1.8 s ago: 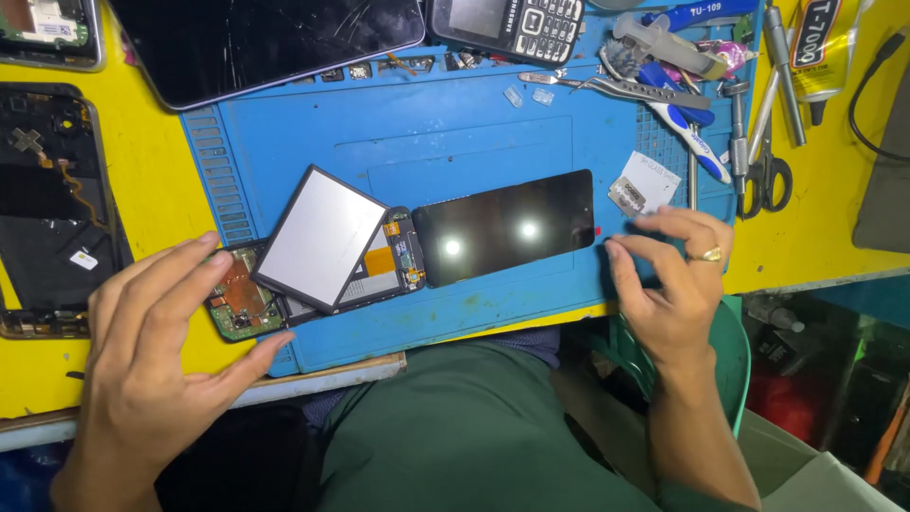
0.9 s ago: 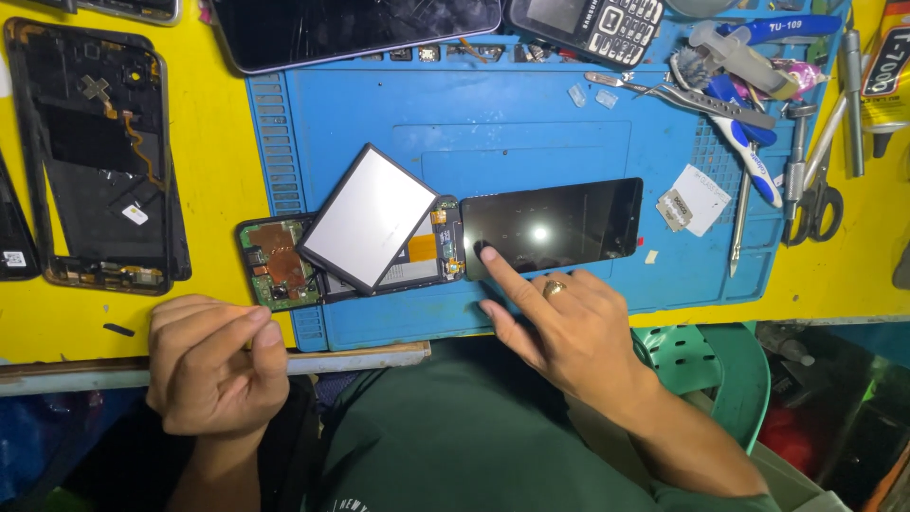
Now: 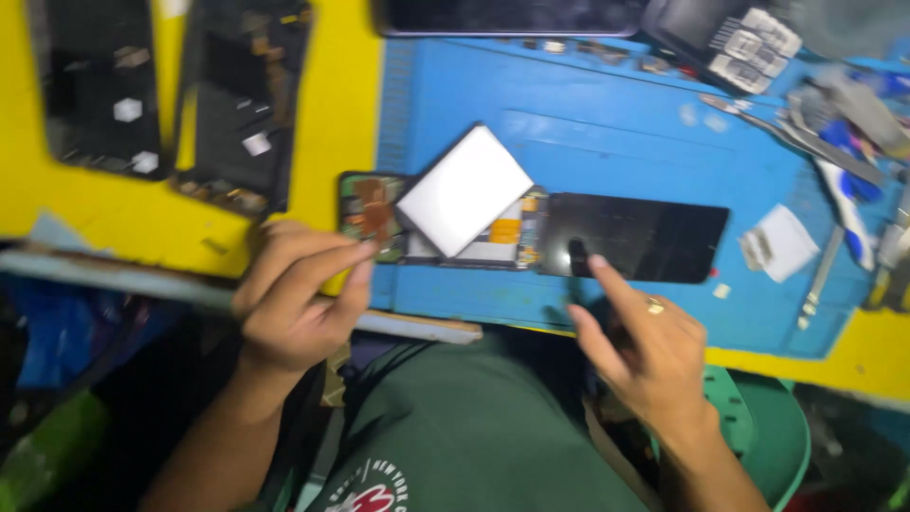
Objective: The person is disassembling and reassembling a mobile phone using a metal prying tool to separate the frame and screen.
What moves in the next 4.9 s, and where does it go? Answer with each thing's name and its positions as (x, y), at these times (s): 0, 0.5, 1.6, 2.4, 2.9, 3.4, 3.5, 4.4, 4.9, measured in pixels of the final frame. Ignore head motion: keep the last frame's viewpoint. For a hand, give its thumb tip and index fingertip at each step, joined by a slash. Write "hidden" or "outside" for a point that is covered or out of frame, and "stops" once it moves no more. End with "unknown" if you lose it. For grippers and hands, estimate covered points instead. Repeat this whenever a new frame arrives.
flat white rectangular panel with black rim: (465, 189) (465, 189) (465, 189) (465, 189) (465, 189) (476, 178) (471, 175) (256, 83) (228, 92)
left hand: (364, 259)/(366, 246) (355, 188)/(350, 207) (373, 181)/(378, 213) (376, 179)/(376, 219) (431, 198)/(399, 185) (480, 223)/(456, 161) (482, 230)/(460, 130) (274, 102)/(239, 72) (359, 190)/(357, 228)
right hand: (575, 309)/(597, 263) (579, 302)/(596, 269) (576, 310)/(589, 281) stops

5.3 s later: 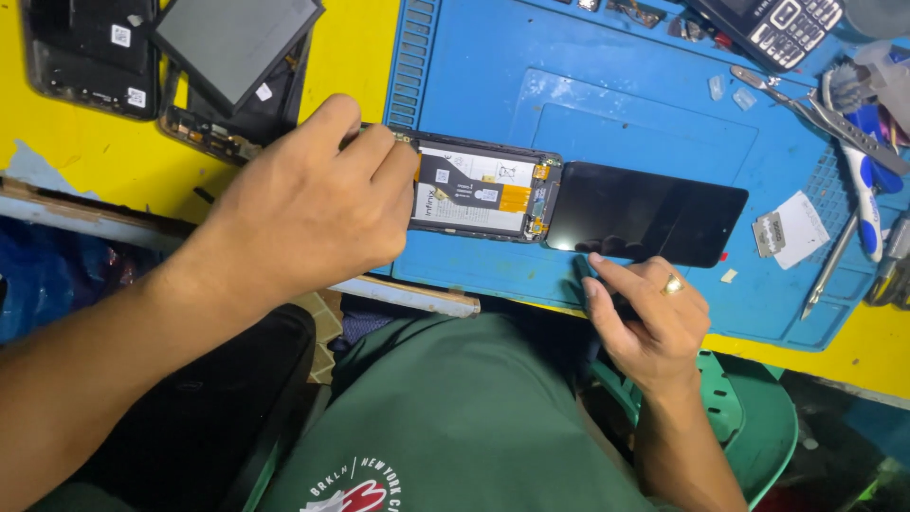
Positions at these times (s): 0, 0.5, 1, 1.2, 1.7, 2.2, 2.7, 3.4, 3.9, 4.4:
black phone screen with flex cable: (647, 215) (647, 215) (647, 215) (634, 211) (662, 198) outside outside (208, 48) (285, 21) (285, 21)
opened Infinix phone body: (455, 185) (455, 185) (455, 185) (455, 185) (455, 185) (455, 185) (455, 185) (455, 185) (448, 197) (497, 151)
left hand: (373, 158)/(365, 199) (373, 155)/(366, 195) (354, 141)/(352, 191) (353, 138)/(366, 149) (175, 187)/(174, 175) (144, 114)/(11, 72) (111, 99)/(20, 76) (95, 84)/(32, 76) (382, 254)/(400, 149) (440, 207)/(429, 31)
right hand: (592, 276)/(599, 261) (591, 278)/(597, 261) (595, 276)/(619, 248) (602, 269)/(616, 192) (632, 264)/(652, 166) outside outside (289, 77)/(189, 88) (471, 205)/(460, 143) (605, 220)/(597, 160)

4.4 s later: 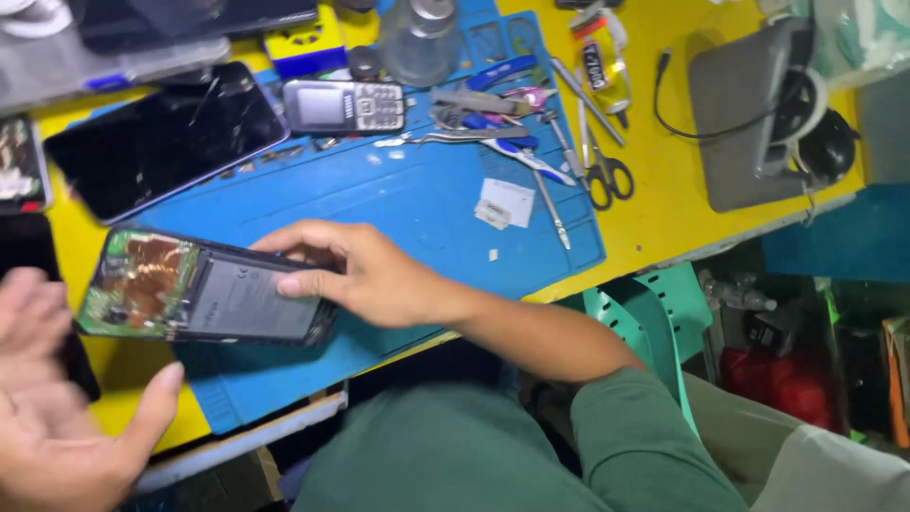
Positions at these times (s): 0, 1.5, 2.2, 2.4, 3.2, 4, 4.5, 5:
opened Infinix phone body: (206, 289) (230, 332) (227, 357) (226, 360) (244, 358) (257, 339) (275, 363) (281, 372)
flat metal prying tool: (550, 203) (442, 280) (432, 353) (425, 353) (415, 367) (431, 344) (406, 342) (368, 355)
left hand: (174, 363)/(24, 283) (127, 384)/(245, 271) (134, 432)/(243, 289) (137, 439)/(243, 292) (169, 434)/(255, 293) (166, 392)/(271, 276) (201, 432)/(290, 302) (225, 451)/(287, 312)
right hand: (281, 284)/(254, 250) (397, 297)/(410, 285) (377, 356)/(383, 342) (373, 353)/(381, 342) (358, 355)/(365, 349) (381, 342)/(390, 332) (353, 343)/(356, 332) (328, 356)/(336, 348)

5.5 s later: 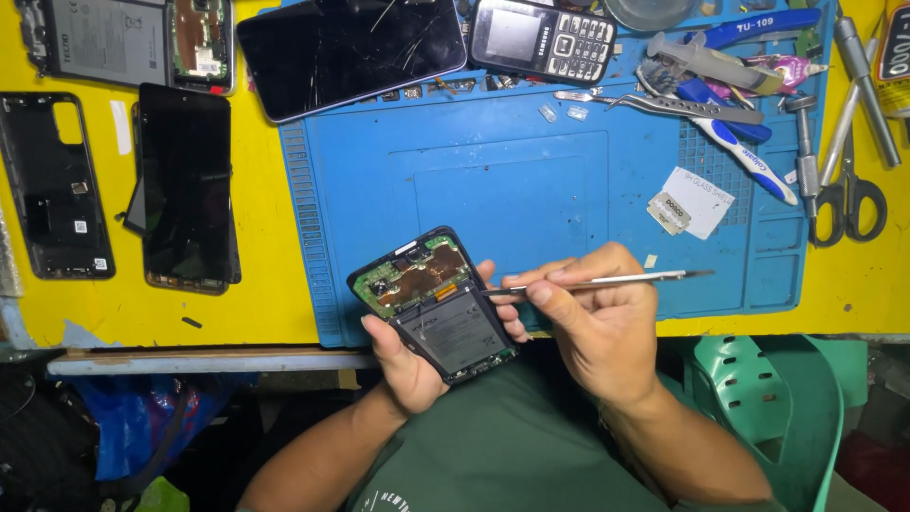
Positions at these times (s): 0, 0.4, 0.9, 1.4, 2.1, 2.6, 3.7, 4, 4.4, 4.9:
opened Infinix phone body: (432, 306) (437, 309) (438, 308) (436, 309) (440, 300) (418, 264) (395, 104) (397, 110) stops
flat metal prying tool: (597, 282) (595, 343) (585, 270) (568, 269) (588, 258) (556, 199) outside outside stops
blue and white toothbrush: (741, 152) (741, 152) (741, 152) (741, 152) (741, 152) (741, 152) (859, 22) outside outside outside
left hand: (364, 326)/(489, 269) (388, 353)/(470, 268) (368, 314)/(497, 280) (369, 294)/(499, 283) (375, 290)/(500, 270) (344, 269)/(466, 226) (303, 87)/(447, 28) (306, 93)/(440, 36) (309, 95)/(442, 33) (303, 107)/(435, 39)
right hand: (538, 288)/(560, 279) (519, 319)/(545, 319) (538, 286)/(553, 279) (532, 288)/(543, 281) (528, 279)/(546, 272) (619, 211)/(625, 203) (877, 43)/outside outside outside outside

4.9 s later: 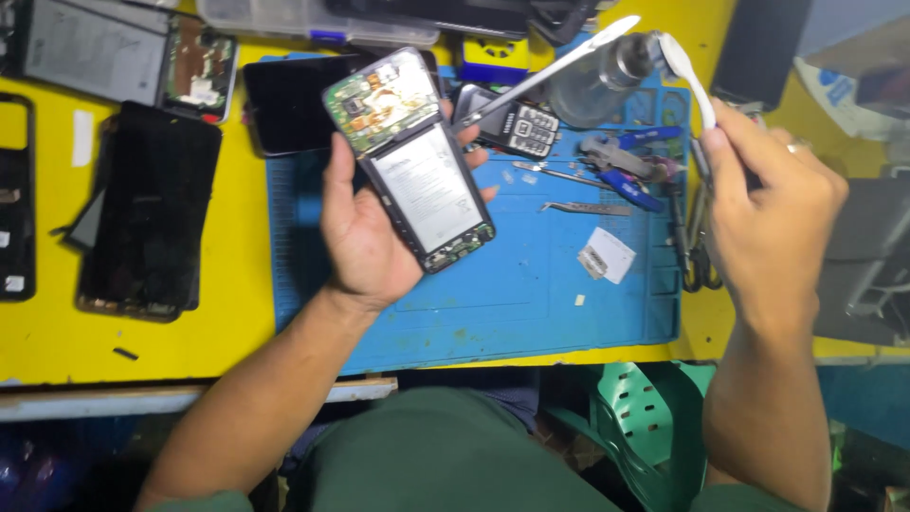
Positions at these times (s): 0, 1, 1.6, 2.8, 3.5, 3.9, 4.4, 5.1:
flat metal prying tool: (545, 73) (569, 89) (574, 94) (553, 79) (566, 84) (562, 85) (529, 88) (534, 89)
blue and white toothbrush: (707, 114) (552, 179) (553, 180) (719, 107) (548, 176) (542, 176) (613, 183) (671, 184)
right hand: (719, 131)/(707, 104) (568, 191)/(557, 166) (571, 190)/(562, 164) (725, 118)/(725, 95) (565, 188)/(555, 162) (563, 186)/(551, 160) (616, 194)/(615, 170) (565, 187)/(558, 167)

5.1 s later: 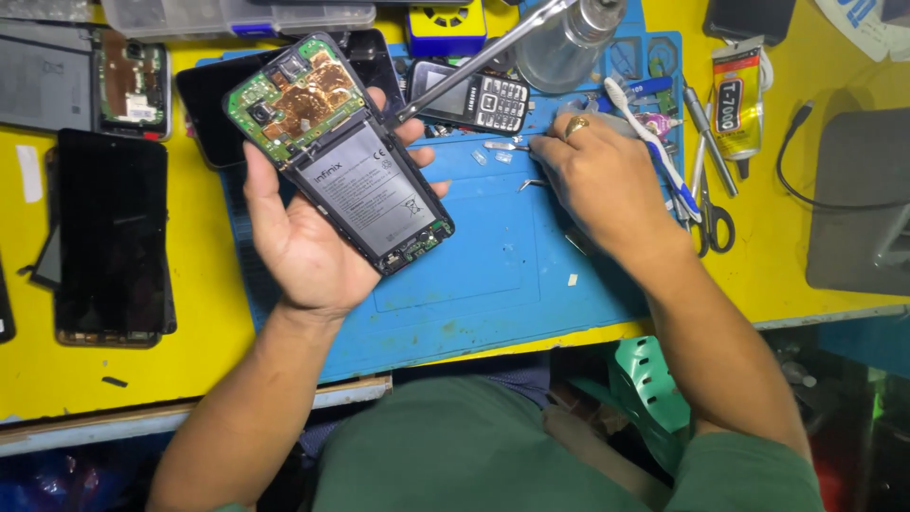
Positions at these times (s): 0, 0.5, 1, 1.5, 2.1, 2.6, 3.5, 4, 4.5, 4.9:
opened Infinix phone body: (338, 155) (346, 165) (375, 183) (365, 179) (360, 184) (360, 188) (377, 187) stops
flat metal prying tool: (481, 60) (524, 56) (558, 113) (528, 79) (490, 80) (518, 107) (509, 167) (498, 163) (497, 166) (524, 217)
second slim metal prying tool: (533, 148) (568, 220) (623, 257) (553, 302) (529, 285) (577, 205) (561, 169) (549, 167) (555, 168) (588, 256)
left hand: (245, 154)/(380, 97) (250, 160)/(388, 105) (280, 180)/(418, 136) (278, 197)/(401, 131) (282, 198)/(393, 143) (273, 196)/(400, 142) (293, 173)/(417, 145) (295, 167)/(418, 141) (294, 165)/(421, 141) (292, 175)/(421, 144)
right hand: (545, 160)/(535, 138) (558, 225)/(571, 206) (529, 244)/(597, 240) (486, 255)/(515, 256) (461, 239)/(483, 245) (500, 207)/(529, 202) (500, 185)/(520, 176) (497, 183)/(518, 174) (497, 185)/(518, 175) (500, 237)/(518, 235)

